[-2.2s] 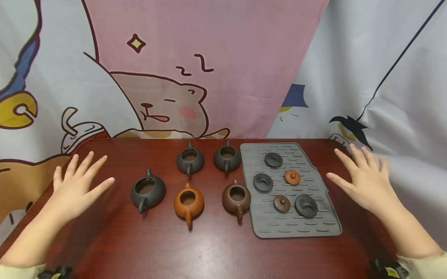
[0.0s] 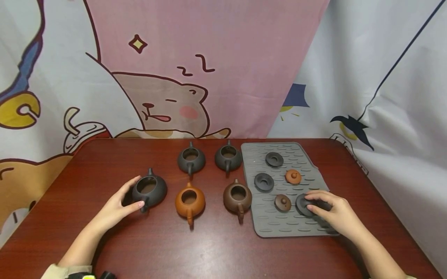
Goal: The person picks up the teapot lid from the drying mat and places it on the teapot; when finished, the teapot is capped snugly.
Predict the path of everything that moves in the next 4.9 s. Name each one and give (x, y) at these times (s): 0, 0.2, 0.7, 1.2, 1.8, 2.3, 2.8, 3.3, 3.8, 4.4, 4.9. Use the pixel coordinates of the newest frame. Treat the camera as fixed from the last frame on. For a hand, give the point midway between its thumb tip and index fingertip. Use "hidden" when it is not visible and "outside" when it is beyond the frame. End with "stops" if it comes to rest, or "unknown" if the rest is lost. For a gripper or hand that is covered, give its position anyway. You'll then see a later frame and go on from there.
large dark gray teapot lid: (306, 205) (306, 204) (304, 203) (299, 201) (278, 195) (258, 194) (236, 193) (213, 191) (191, 190) (167, 186) (153, 181)
right hand: (311, 203) (311, 203) (310, 201) (304, 200) (283, 193) (261, 192) (238, 190) (216, 188) (193, 188) (170, 183) (155, 177)

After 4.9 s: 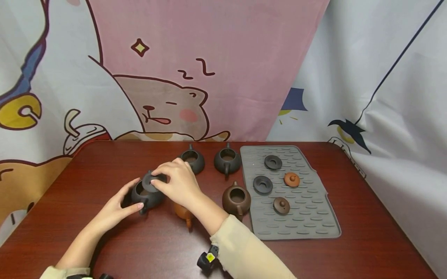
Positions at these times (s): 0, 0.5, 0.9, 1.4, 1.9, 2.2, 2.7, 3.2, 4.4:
right hand: (155, 179) (150, 179) (149, 180) (146, 183) (146, 184) (148, 181) (154, 177) (168, 178) (234, 194)

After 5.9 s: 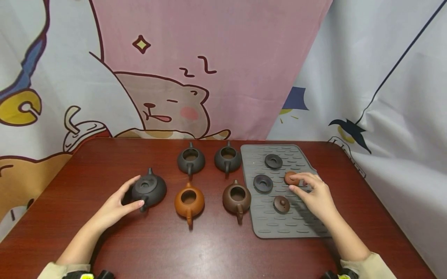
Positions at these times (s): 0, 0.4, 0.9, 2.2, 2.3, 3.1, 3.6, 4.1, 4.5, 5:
orange clay teapot lid: (292, 178) (292, 178) (292, 178) (291, 175) (290, 175) (278, 178) (262, 184) (241, 190) (227, 194) (213, 195)
left hand: (146, 189) (146, 189) (146, 189) (143, 187) (142, 185) (155, 185) (172, 193) (186, 200) (191, 202) (193, 203)
right hand: (296, 183) (299, 179) (299, 176) (298, 173) (297, 173) (285, 176) (268, 184) (246, 190) (231, 194) (217, 194)

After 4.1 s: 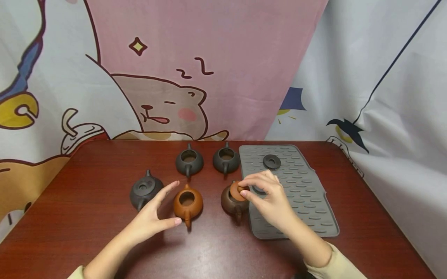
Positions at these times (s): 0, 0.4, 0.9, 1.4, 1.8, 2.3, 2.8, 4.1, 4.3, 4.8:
orange clay teapot lid: (239, 191) (225, 195) (211, 196) (195, 198) (188, 197) stops
right hand: (244, 191) (229, 195) (214, 196) (198, 196) (190, 196) (190, 196) (188, 197) (214, 192) (224, 193) (255, 194)

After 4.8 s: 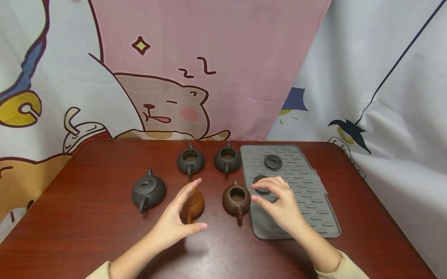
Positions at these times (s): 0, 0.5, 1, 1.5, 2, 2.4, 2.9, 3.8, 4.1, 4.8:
brown clay teapot lid: (281, 205) (281, 205) (281, 205) (281, 205) (281, 205) (281, 205) (279, 199) (257, 187) (250, 187) (238, 192)
left hand: (208, 202) (228, 203) (242, 201) stops
right hand: (257, 194) (281, 194) (291, 197) (288, 202) (287, 204) (287, 203) (285, 199) (261, 187) (254, 188) (242, 191)

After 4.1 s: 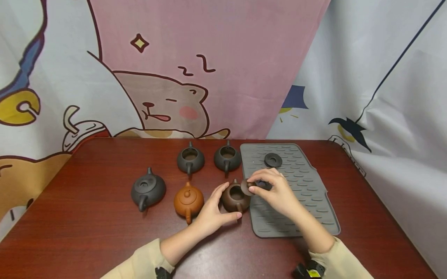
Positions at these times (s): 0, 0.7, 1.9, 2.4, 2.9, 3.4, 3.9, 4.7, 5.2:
brown clay teapot lid: (249, 186) (238, 191) stops
right hand: (253, 186) (242, 190) (241, 189) (254, 180) (265, 174) (268, 177) (270, 179) (266, 180) (266, 180)

